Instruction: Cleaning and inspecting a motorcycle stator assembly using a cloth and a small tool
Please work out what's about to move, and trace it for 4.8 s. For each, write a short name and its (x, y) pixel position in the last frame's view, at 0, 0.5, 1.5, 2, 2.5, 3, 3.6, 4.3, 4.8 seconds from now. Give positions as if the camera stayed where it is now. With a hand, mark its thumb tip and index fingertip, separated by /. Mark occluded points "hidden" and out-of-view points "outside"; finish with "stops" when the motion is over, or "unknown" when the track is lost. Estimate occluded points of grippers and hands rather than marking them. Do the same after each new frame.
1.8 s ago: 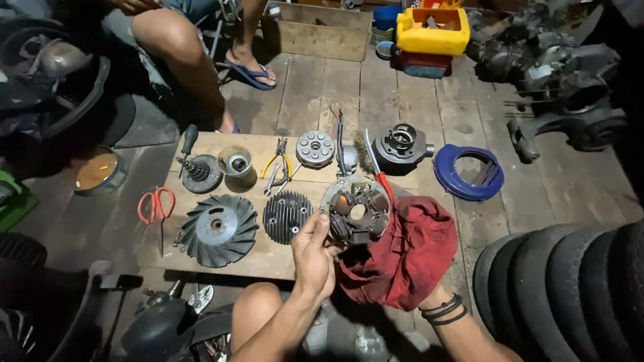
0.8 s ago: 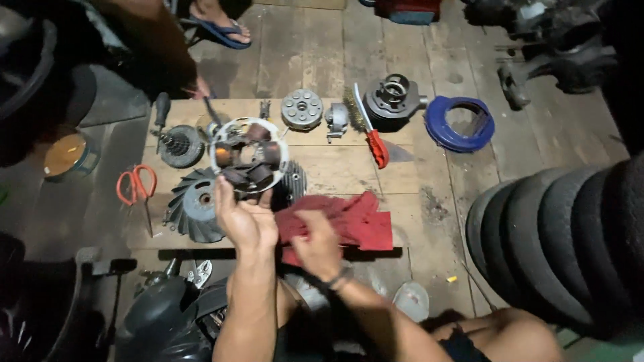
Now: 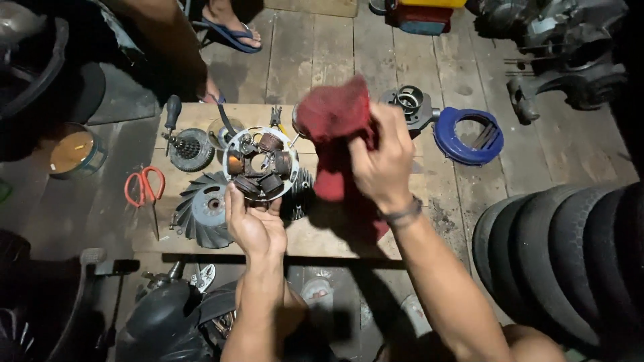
round stator assembly with copper coils: (260, 164) (291, 167) (318, 171) (325, 164) (346, 178) (336, 197) (329, 199) (320, 194) (263, 187)
red cloth: (339, 136) (281, 129) stops
red-handled wire brush: (376, 132) (376, 132) (376, 132) (376, 132) (376, 132) (376, 132) (376, 132) (375, 135) (402, 205)
left hand: (228, 187)/(234, 180) (254, 177)/(262, 174) (285, 182)/(291, 181) (312, 189)/(302, 178) (302, 191)/(327, 180) (278, 188)/(320, 166) (280, 189)/(309, 174) (266, 191)/(293, 175) (218, 191)/(246, 166)
right hand: (359, 129)/(361, 108) (378, 165)/(385, 151) (355, 188)/(359, 181) (377, 152)/(351, 151) (369, 163)/(357, 137) (354, 182)/(338, 154) (356, 171)/(333, 158) (382, 160)/(390, 149) (394, 241)/(400, 226)

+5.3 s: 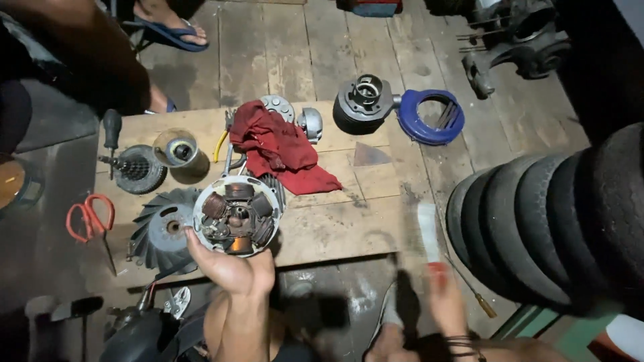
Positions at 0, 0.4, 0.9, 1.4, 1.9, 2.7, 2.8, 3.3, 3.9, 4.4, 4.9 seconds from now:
round stator assembly with copper coils: (236, 216) (290, 209) (308, 194) (314, 181) (300, 196) (303, 197) (293, 197) (283, 198) (264, 206) (274, 159) (296, 150)
red-handled wire brush: (431, 251) (391, 255) (366, 183) (351, 173) stops
left hand: (190, 229)/(204, 193) (241, 212)/(265, 184) (258, 192)/(274, 166) (261, 169)/(285, 159) (251, 194)/(277, 173) (255, 197)/(275, 184) (250, 198)/(275, 179) (240, 201)/(260, 178) (202, 222)/(241, 174) (159, 236)/(204, 123) (202, 204)/(243, 110)
right hand: (426, 274)/(427, 271) (399, 283)/(399, 274) (384, 216)/(384, 195) (374, 173)/(371, 158) (333, 220)/(332, 169) (291, 247)/(294, 188) (326, 225)/(324, 175) (336, 252)/(321, 211) (324, 241)/(323, 208) (366, 256)/(357, 230) (384, 253)/(373, 231)

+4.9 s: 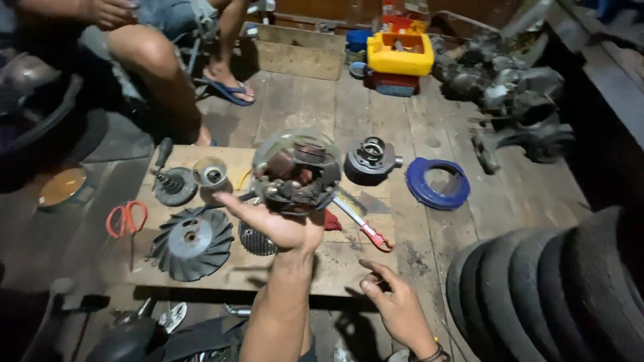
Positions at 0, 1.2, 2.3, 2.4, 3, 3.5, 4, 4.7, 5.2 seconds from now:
round stator assembly with copper coils: (296, 172) (275, 217) (367, 269) (372, 266) (336, 258) (309, 251) (319, 249) (328, 250) (328, 251)
left hand: (221, 194)/(264, 140) (233, 204)/(272, 187) (339, 234)/(370, 236) (343, 234)/(373, 234) (310, 231)/(339, 231) (283, 229)/(310, 223) (294, 226)/(321, 220) (303, 225)/(329, 224) (306, 227)/(329, 225)
right hand: (363, 280)/(359, 263) (322, 257)/(328, 209) (372, 273)/(375, 236) (380, 271)/(383, 236) (344, 256)/(343, 229) (313, 247)/(316, 219) (325, 248)/(324, 217) (332, 250)/(334, 219) (332, 248)/(338, 221)

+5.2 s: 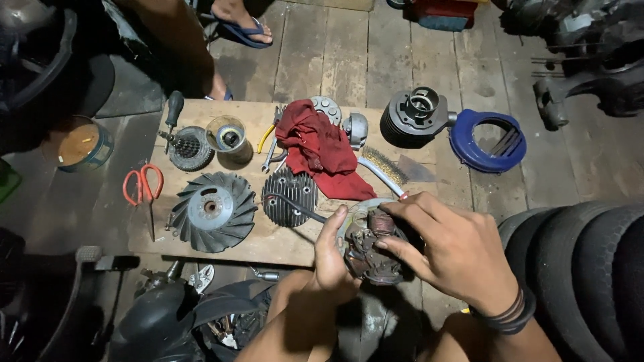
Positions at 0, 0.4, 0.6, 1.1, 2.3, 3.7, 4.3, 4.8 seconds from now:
round stator assembly with copper coils: (375, 240) (375, 239) (375, 239) (377, 240) (374, 235) (373, 227) stops
left hand: (346, 207)/(373, 205) (344, 207)/(372, 203) (345, 206)/(374, 204) (348, 219)/(385, 212) (346, 213)/(371, 202) (346, 218)/(370, 207) (346, 210)/(373, 206) (351, 215)/(364, 211)
right hand: (382, 241)/(390, 207) (384, 244)/(387, 205) (385, 245)/(388, 205) (385, 247)/(389, 206) (384, 232)/(381, 193) stops

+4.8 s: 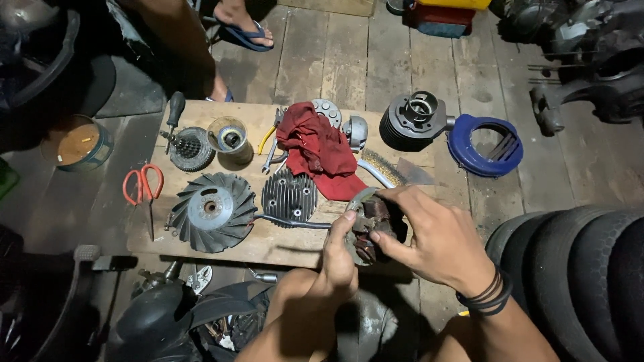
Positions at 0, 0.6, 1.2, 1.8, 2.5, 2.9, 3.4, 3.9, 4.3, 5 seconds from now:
round stator assembly with copper coils: (374, 226) (371, 226) (371, 221) (372, 224) (364, 241) (365, 245) (365, 243) (368, 235) (355, 217) (354, 221)
left hand: (351, 214)/(364, 211) (344, 207)/(368, 204) (360, 231)/(375, 217) (371, 249)/(364, 236) (356, 255)/(360, 243) (354, 250)/(359, 249) (362, 267)/(360, 247) (371, 275)/(366, 240) (332, 227)/(343, 202) (318, 201)/(342, 202)
right hand: (375, 235)/(384, 196) (379, 236)/(380, 194) (381, 234)/(380, 194) (386, 247)/(375, 200) (392, 272)/(378, 225) (393, 276)/(379, 232) (392, 275)/(378, 231) (393, 264)/(376, 214) (385, 233)/(379, 185) (379, 232)/(375, 185)

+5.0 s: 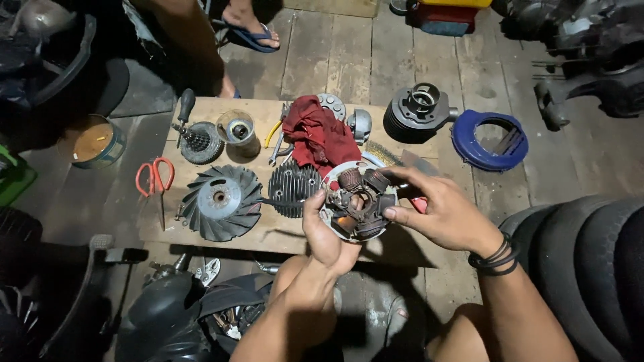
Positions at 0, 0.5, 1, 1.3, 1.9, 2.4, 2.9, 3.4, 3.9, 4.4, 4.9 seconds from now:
round stator assembly with copper coils: (357, 201) (377, 207) (381, 208) (380, 208) (377, 204) (373, 203) (373, 203) (376, 214) (377, 221) (378, 222) (388, 234)
left hand: (322, 183)/(345, 184) (356, 211)/(382, 198) (369, 240)/(385, 202) (370, 228)/(382, 196) (361, 233)/(383, 201) (390, 237)/(374, 198) (389, 232)/(373, 204) (377, 240)/(383, 205) (345, 239)/(375, 219) (347, 245)/(378, 224) (346, 256)/(384, 234)
right hand: (381, 210)/(377, 166) (405, 211)/(406, 167) (410, 211)/(410, 169) (412, 210)/(412, 170) (410, 201)/(407, 176) (406, 211)/(401, 203) (401, 219)/(402, 211) (396, 234)/(398, 221) (403, 245)/(408, 233) (410, 247)/(413, 230) (416, 249)/(423, 202)

